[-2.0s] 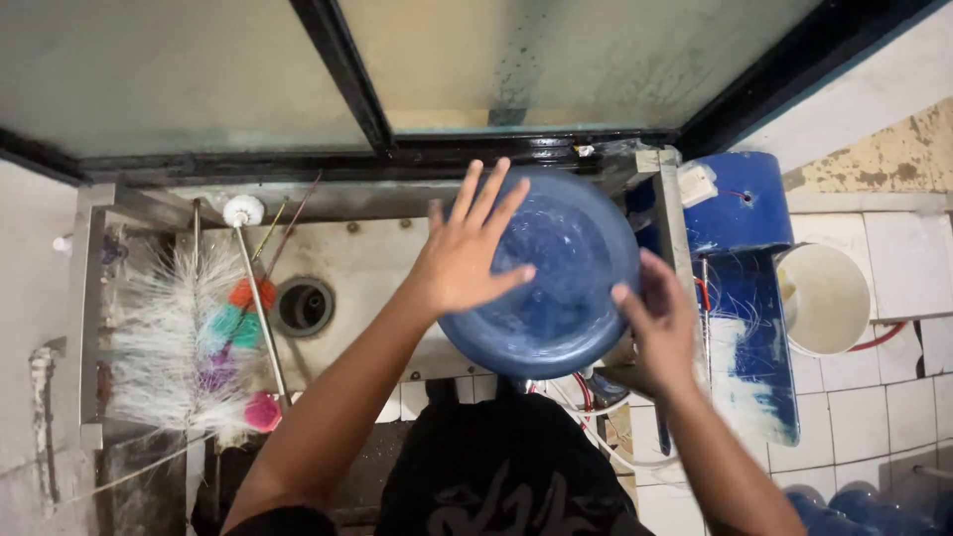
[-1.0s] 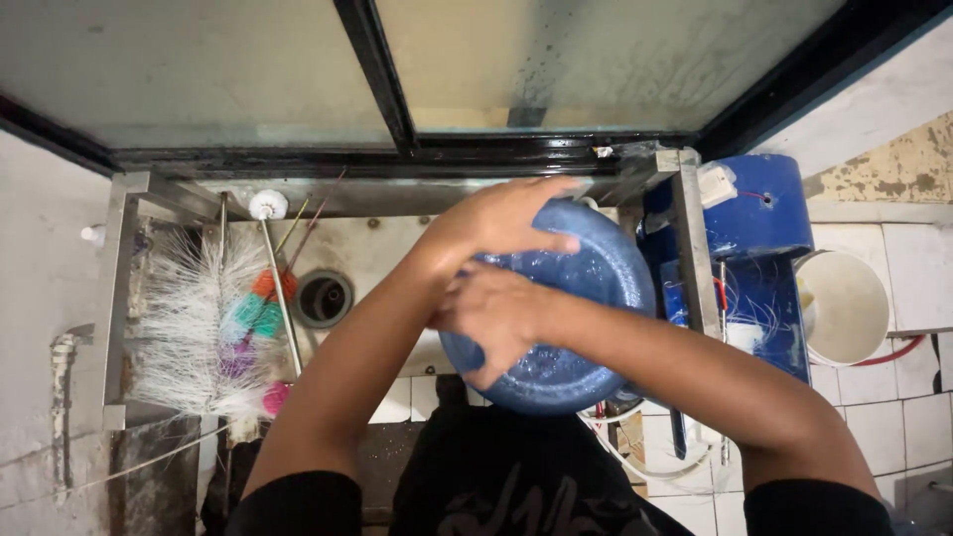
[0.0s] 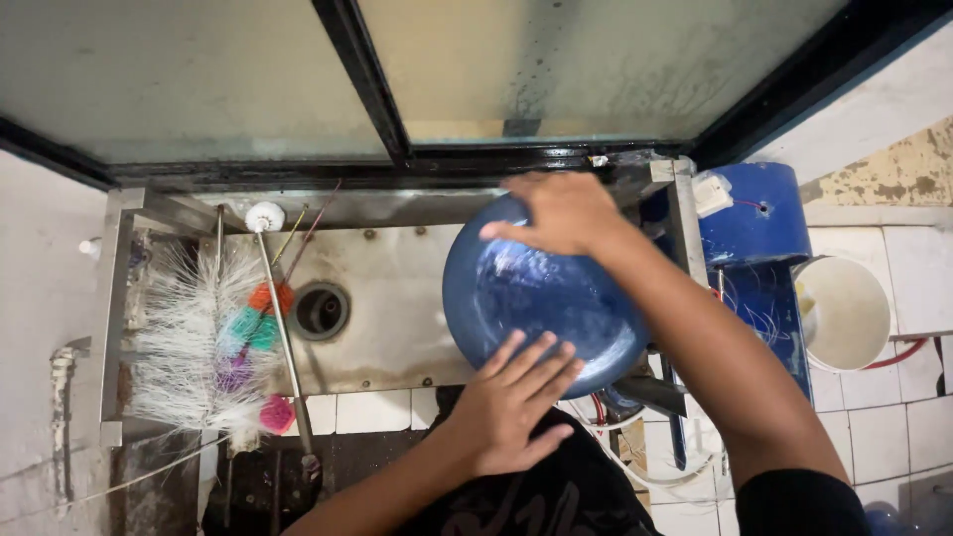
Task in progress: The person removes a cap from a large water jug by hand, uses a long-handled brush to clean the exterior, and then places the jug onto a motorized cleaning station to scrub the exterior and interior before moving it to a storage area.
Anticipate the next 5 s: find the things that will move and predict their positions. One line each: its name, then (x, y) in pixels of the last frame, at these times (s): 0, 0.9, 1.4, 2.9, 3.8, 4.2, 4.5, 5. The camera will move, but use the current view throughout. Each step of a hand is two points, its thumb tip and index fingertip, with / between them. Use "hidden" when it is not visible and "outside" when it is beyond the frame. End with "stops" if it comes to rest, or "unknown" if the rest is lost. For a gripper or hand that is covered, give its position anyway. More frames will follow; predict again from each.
blue water jug: (546, 290) (529, 291) (544, 300) (558, 289) (541, 306) (522, 309) (515, 293) (516, 291)
left hand: (570, 430)/(575, 357) (601, 225)/(576, 186) (605, 473)/(597, 449) (470, 382)/(478, 356) (538, 276)/(512, 191) (484, 285)/(430, 261) (461, 281)/(416, 293) (457, 282)/(417, 291)
right hand: (489, 239)/(506, 185) (549, 423)/(532, 375) (559, 252)/(562, 188) (586, 220)/(579, 187) (489, 445)/(476, 424) (694, 293)/(704, 281) (682, 278)/(682, 297) (700, 247)/(689, 255)

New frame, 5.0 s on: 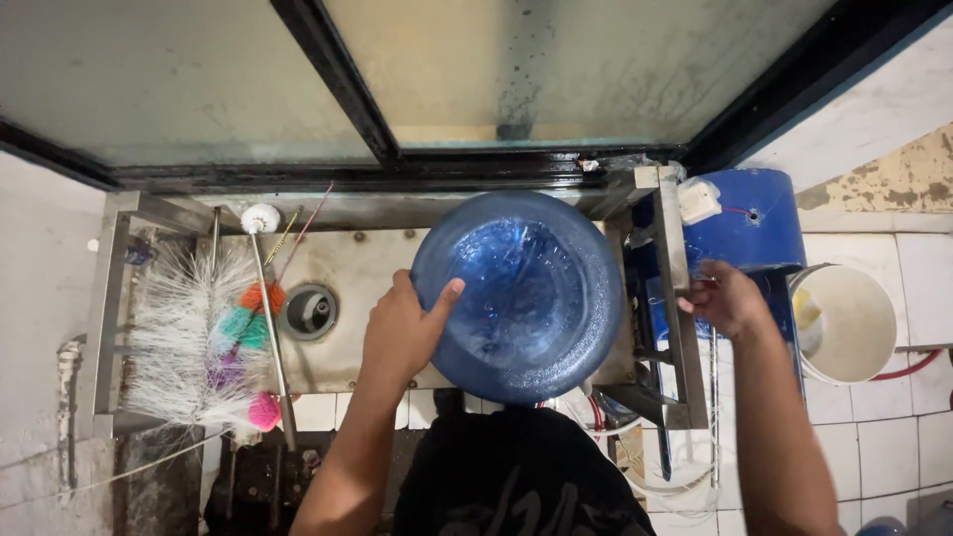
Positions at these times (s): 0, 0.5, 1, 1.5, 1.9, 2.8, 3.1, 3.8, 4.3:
blue water jug: (517, 296) (536, 281) (578, 253) (558, 247) (548, 249) (528, 279) (497, 242) (504, 264) (530, 253)
white water hose: hidden hidden (557, 434) (557, 434) (557, 434) (600, 373) (627, 323) (573, 406) (628, 434)
left hand: (456, 284)/(418, 291) (421, 288)/(457, 268) (406, 247)/(470, 222) (416, 249)/(460, 224) (421, 260)/(456, 233) (531, 318)/(500, 240) (504, 266)/(470, 199) (537, 276)/(522, 216) (518, 327)/(566, 250)
right hand: (710, 260)/(698, 267) (664, 296)/(619, 274) (755, 285)/(698, 227) (706, 273)/(660, 234) (681, 265)/(640, 236) (610, 269)/(607, 274) (637, 367)/(634, 364) (646, 421)/(643, 397) (674, 452)/(669, 432)

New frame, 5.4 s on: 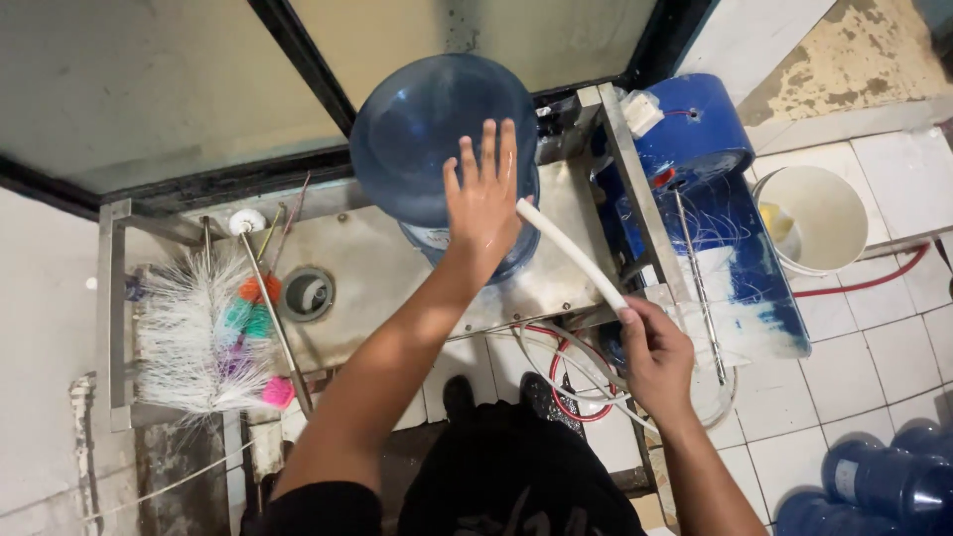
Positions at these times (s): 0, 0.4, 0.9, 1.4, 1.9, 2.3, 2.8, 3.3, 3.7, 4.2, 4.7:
blue water jug: (447, 161) (464, 158) (455, 167) (464, 157) (489, 167) (488, 172) (450, 164) (438, 181) (435, 170) (431, 155) (446, 182)
white water hose: (578, 258) (597, 251) (596, 250) (591, 250) (598, 239) (607, 224) (591, 250) (629, 205) (615, 257) (584, 265) (583, 284)
left hand: (519, 208)/(504, 132) (473, 226)/(476, 140) (475, 223)/(483, 146) (464, 233)/(484, 135) (498, 245)/(516, 158) (550, 234)/(532, 148) (531, 210)/(485, 128) (497, 247)/(465, 172) (497, 247)/(460, 175) (499, 245)/(460, 169) (473, 243)/(437, 205)
right hand: (627, 316)/(620, 301) (636, 303)/(628, 293) (638, 309)/(630, 295) (633, 303)/(624, 292) (642, 302)/(629, 291) (646, 282)/(633, 278) (636, 304)/(624, 293) (650, 221)/(649, 211) (555, 141)/(556, 136) (511, 147)/(518, 147) (502, 78)/(486, 83)

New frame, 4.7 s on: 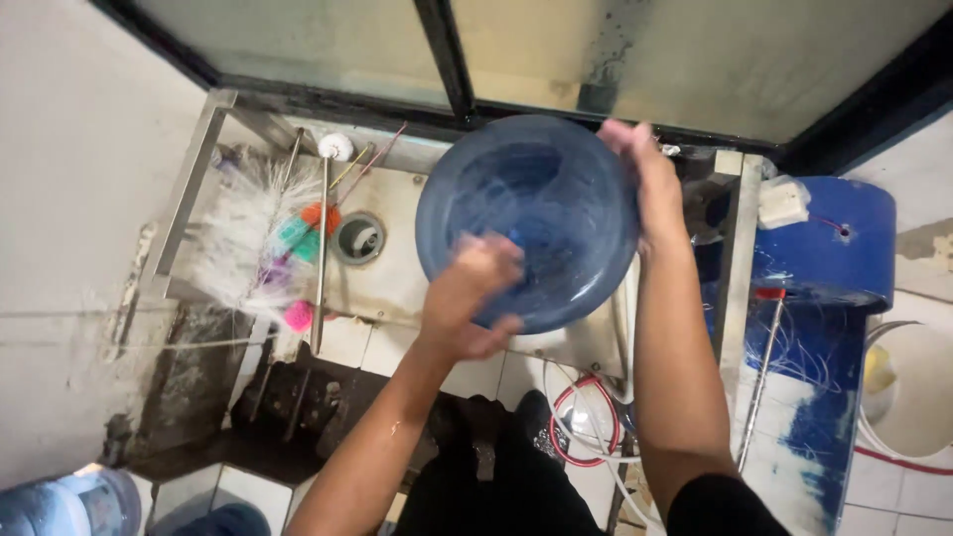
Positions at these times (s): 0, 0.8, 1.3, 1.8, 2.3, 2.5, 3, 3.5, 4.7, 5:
blue water jug: (527, 223) (521, 248) (514, 414) outside outside outside outside outside outside outside
left hand: (522, 303)/(505, 252) (330, 252)/(363, 140) (373, 435)/(393, 317) (541, 470)/(600, 452) outside outside outside outside outside outside
right hand: (637, 140)/(619, 134) (602, 374)/(712, 220) outside/(665, 476) outside outside outside outside outside outside outside

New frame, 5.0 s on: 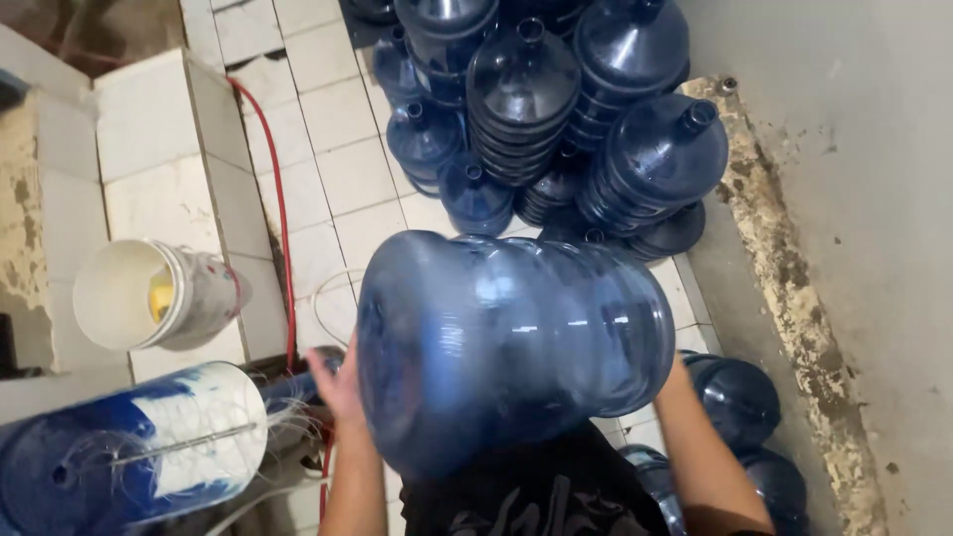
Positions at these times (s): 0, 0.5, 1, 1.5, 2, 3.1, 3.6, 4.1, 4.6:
blue water jug: (509, 350) (496, 280) (527, 234) (512, 212) (483, 231) (483, 231) hidden hidden hidden
blue water jug: (730, 402) (730, 402) (730, 402) (730, 402) (730, 402) (730, 402) (666, 454) (657, 523) outside
left hand: (351, 333)/(394, 318) (369, 316)/(398, 307) (526, 284)/(525, 280) (458, 354)/(464, 353) (435, 353)/(441, 351) (633, 393)/(620, 388) (632, 390)/(640, 403) (635, 452)/(634, 464) outside
right hand: (631, 301)/(618, 294) (631, 267)/(629, 272) (517, 247)/(532, 230) (502, 226)/(515, 209) (499, 258)/(507, 256) (627, 527)/(625, 519) (502, 524)/(499, 512) (511, 475)/(509, 463) (450, 468)/(469, 443)

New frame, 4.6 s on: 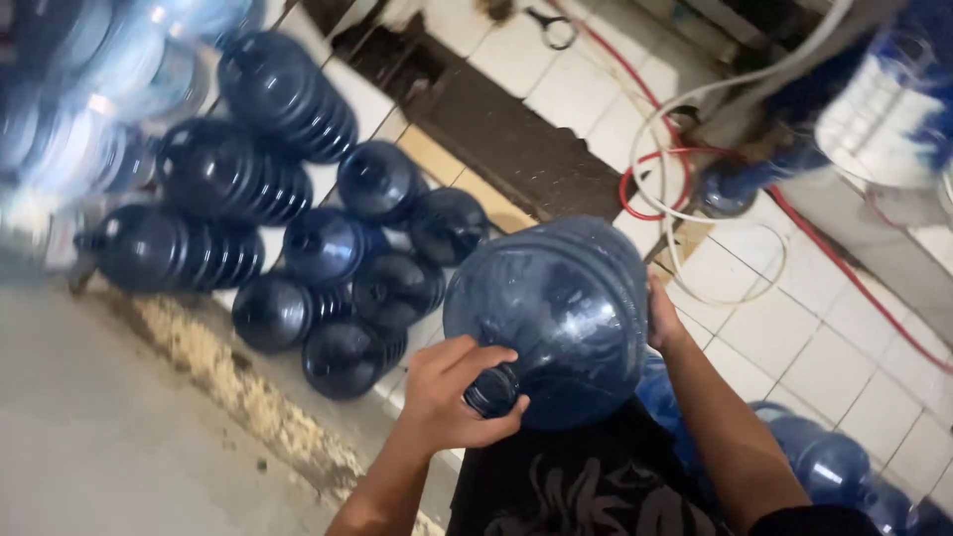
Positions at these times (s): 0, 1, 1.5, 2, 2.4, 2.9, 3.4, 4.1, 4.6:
blue water jug: (546, 323) (635, 77) outside outside outside outside outside outside outside
white water hose: (789, 60) (789, 60) (789, 60) (789, 60) (789, 60) (841, 16) outside outside outside
left hand: (520, 400)/(507, 356) (641, 31)/outside outside outside outside outside outside outside outside
right hand: (652, 273)/(620, 285) (708, 157)/(674, 144) (758, 57)/(726, 57) outside outside outside outside outside outside

